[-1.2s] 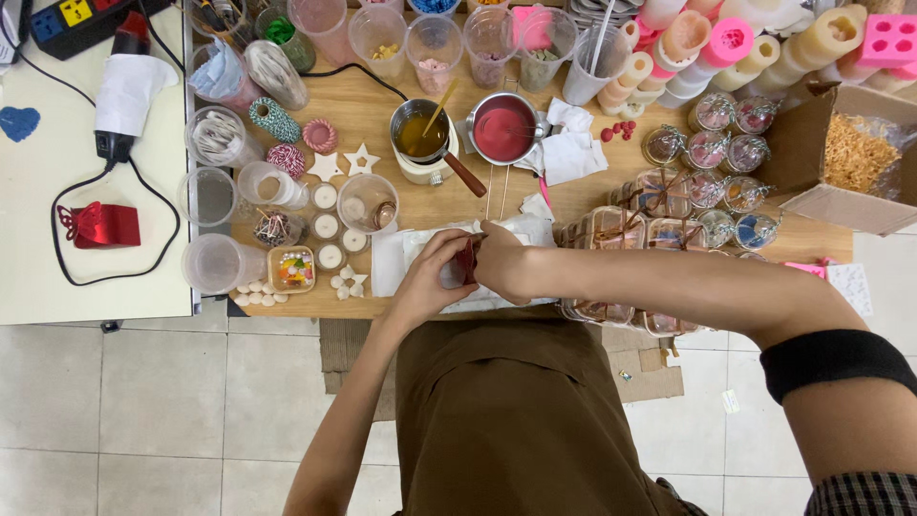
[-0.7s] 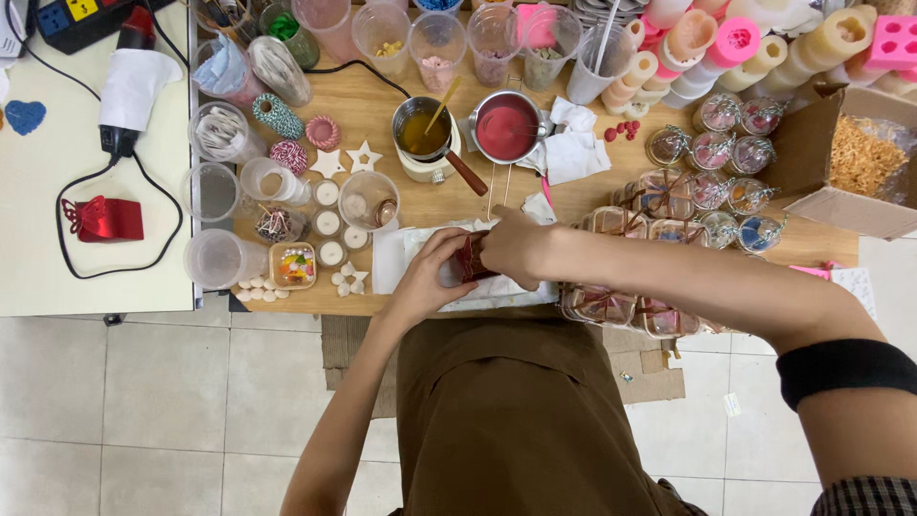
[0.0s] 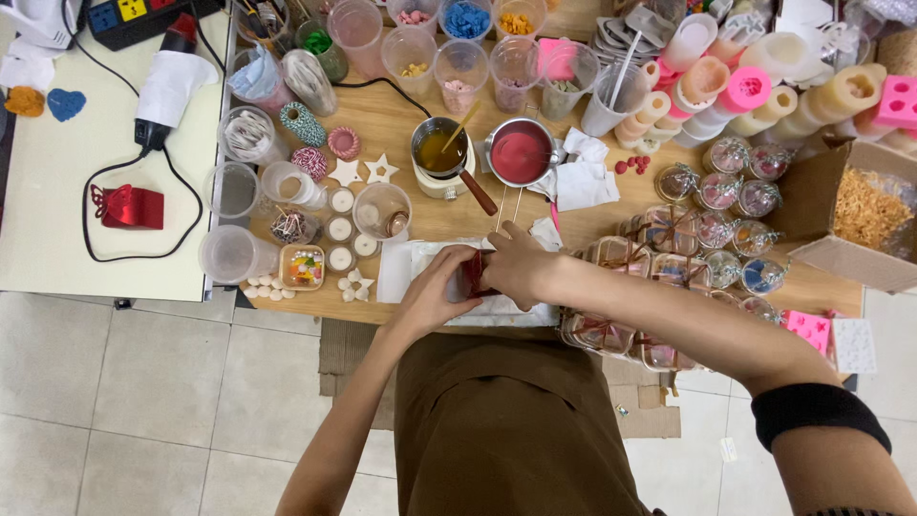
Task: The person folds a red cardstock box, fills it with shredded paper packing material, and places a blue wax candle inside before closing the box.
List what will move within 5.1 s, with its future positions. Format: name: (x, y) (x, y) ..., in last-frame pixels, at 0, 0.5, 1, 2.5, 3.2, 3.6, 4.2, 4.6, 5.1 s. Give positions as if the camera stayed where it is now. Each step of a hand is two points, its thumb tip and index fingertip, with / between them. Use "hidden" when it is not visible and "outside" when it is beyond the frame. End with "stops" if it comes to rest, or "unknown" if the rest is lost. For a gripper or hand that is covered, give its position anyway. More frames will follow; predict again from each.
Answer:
blue heart-shaped wax candle: (64, 103) (64, 103) (64, 103) (303, 188) (513, 275) (519, 254) (504, 269) (503, 271) hidden
left hand: (477, 305)/(472, 252) (475, 327)/(448, 247) (153, 212)/(143, 196) (211, 163)/(193, 143) (476, 312)/(464, 244) (484, 298)/(477, 269) (483, 283)/(483, 243) (482, 289)/(482, 241) (489, 290)/(491, 241)
right hand: (528, 303)/(485, 292) (536, 270)/(509, 236) (349, 236)/(335, 220) (292, 155)/(285, 152) (546, 271)/(518, 252) (550, 258)/(537, 233) (518, 262)/(533, 243) (499, 260)/(513, 244) (501, 260)/(511, 233)

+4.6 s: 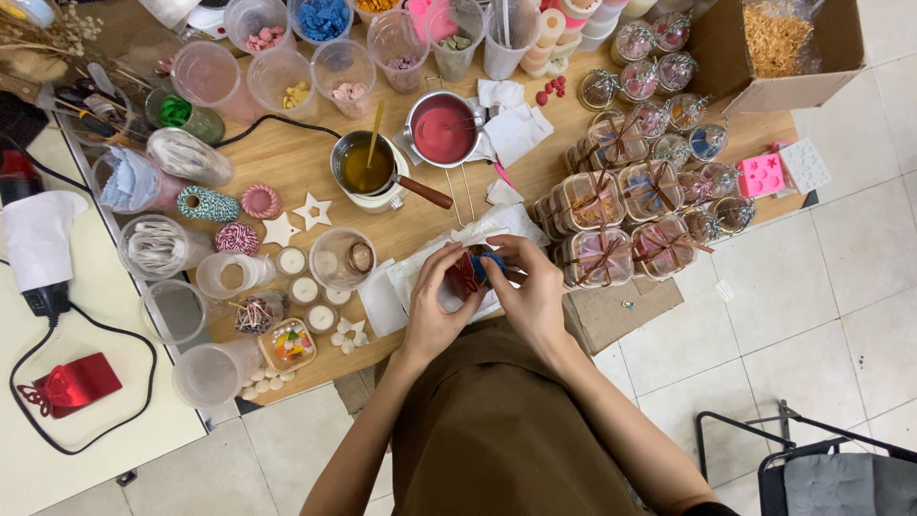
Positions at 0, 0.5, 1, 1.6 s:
right hand: (486, 261)/(492, 240) (486, 259)/(484, 229) (481, 254)/(471, 224) (496, 269)/(490, 243)

